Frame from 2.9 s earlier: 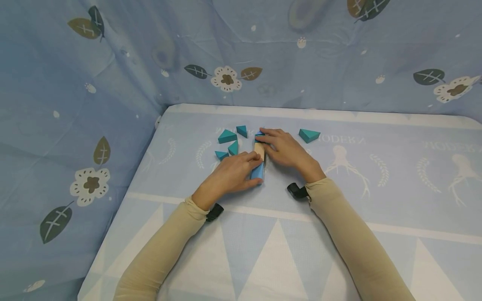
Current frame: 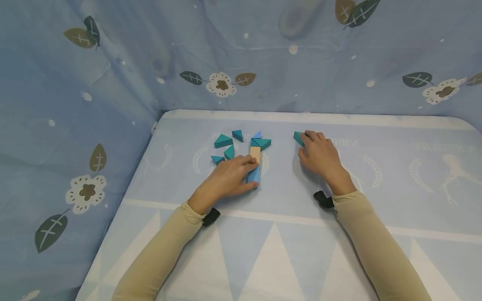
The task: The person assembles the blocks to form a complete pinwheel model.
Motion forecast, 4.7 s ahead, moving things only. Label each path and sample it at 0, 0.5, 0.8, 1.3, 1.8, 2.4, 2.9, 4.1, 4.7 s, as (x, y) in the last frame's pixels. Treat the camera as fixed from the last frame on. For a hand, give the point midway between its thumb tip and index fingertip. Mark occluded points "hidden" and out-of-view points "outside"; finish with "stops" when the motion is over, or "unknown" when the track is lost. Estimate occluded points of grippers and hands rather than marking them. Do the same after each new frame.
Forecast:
large teal triangular block: (300, 138) (299, 139) (298, 138) (298, 138) (296, 138) (295, 137) (292, 136) (279, 132) (269, 129)
right hand: (300, 141) (299, 142) (299, 142) (298, 142) (298, 142) (296, 143) (291, 141) (275, 135) (268, 133)

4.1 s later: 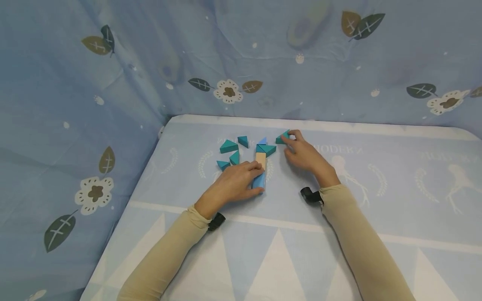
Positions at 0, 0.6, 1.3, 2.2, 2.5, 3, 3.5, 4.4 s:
large teal triangular block: (284, 138) (275, 135) (269, 133) (263, 133) (262, 133) stops
right hand: (281, 141) (273, 139) (267, 138) (260, 142) (259, 143) stops

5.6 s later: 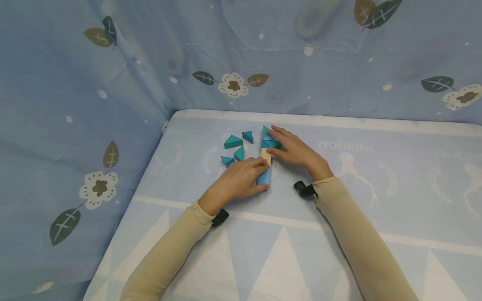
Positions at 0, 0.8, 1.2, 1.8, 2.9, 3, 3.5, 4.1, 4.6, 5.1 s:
small dark teal triangular block: (248, 136) (248, 136) (248, 136) (248, 136) (251, 137) (252, 137) (256, 136) stops
left hand: (267, 177) (267, 173) (242, 148) (238, 141) (248, 140) (249, 140) (254, 140) (257, 141) unknown
right hand: (265, 140) (269, 143) (266, 168) (258, 174) (259, 174) unknown

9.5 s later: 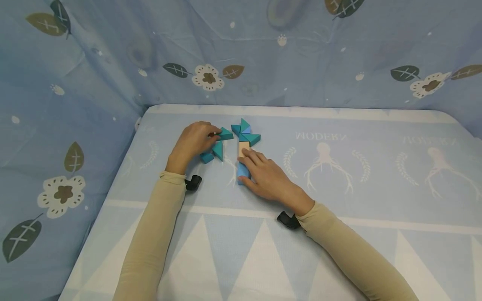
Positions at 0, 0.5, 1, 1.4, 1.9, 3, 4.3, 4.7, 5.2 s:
left hand: (218, 135) (221, 135) (224, 139) (227, 139) (228, 138) (228, 139) (229, 138) (220, 136) (221, 148)

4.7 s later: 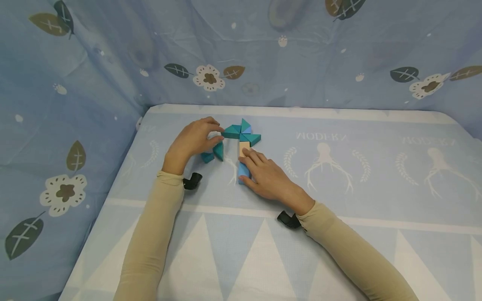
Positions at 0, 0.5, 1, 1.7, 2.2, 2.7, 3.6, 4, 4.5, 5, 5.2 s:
large teal triangular block: (219, 151) (220, 149) (216, 148) (198, 141) (196, 138) (196, 138) hidden hidden hidden hidden hidden
small dark teal triangular block: (207, 157) (207, 157) (207, 157) (198, 157) (197, 156) (201, 154) (216, 153) (216, 154) (220, 152) (221, 150) (228, 152)
left hand: (221, 136) (222, 148) (220, 147) (201, 140) (197, 138) (200, 155) (214, 155) (213, 151) (217, 149) (221, 151) (223, 151)

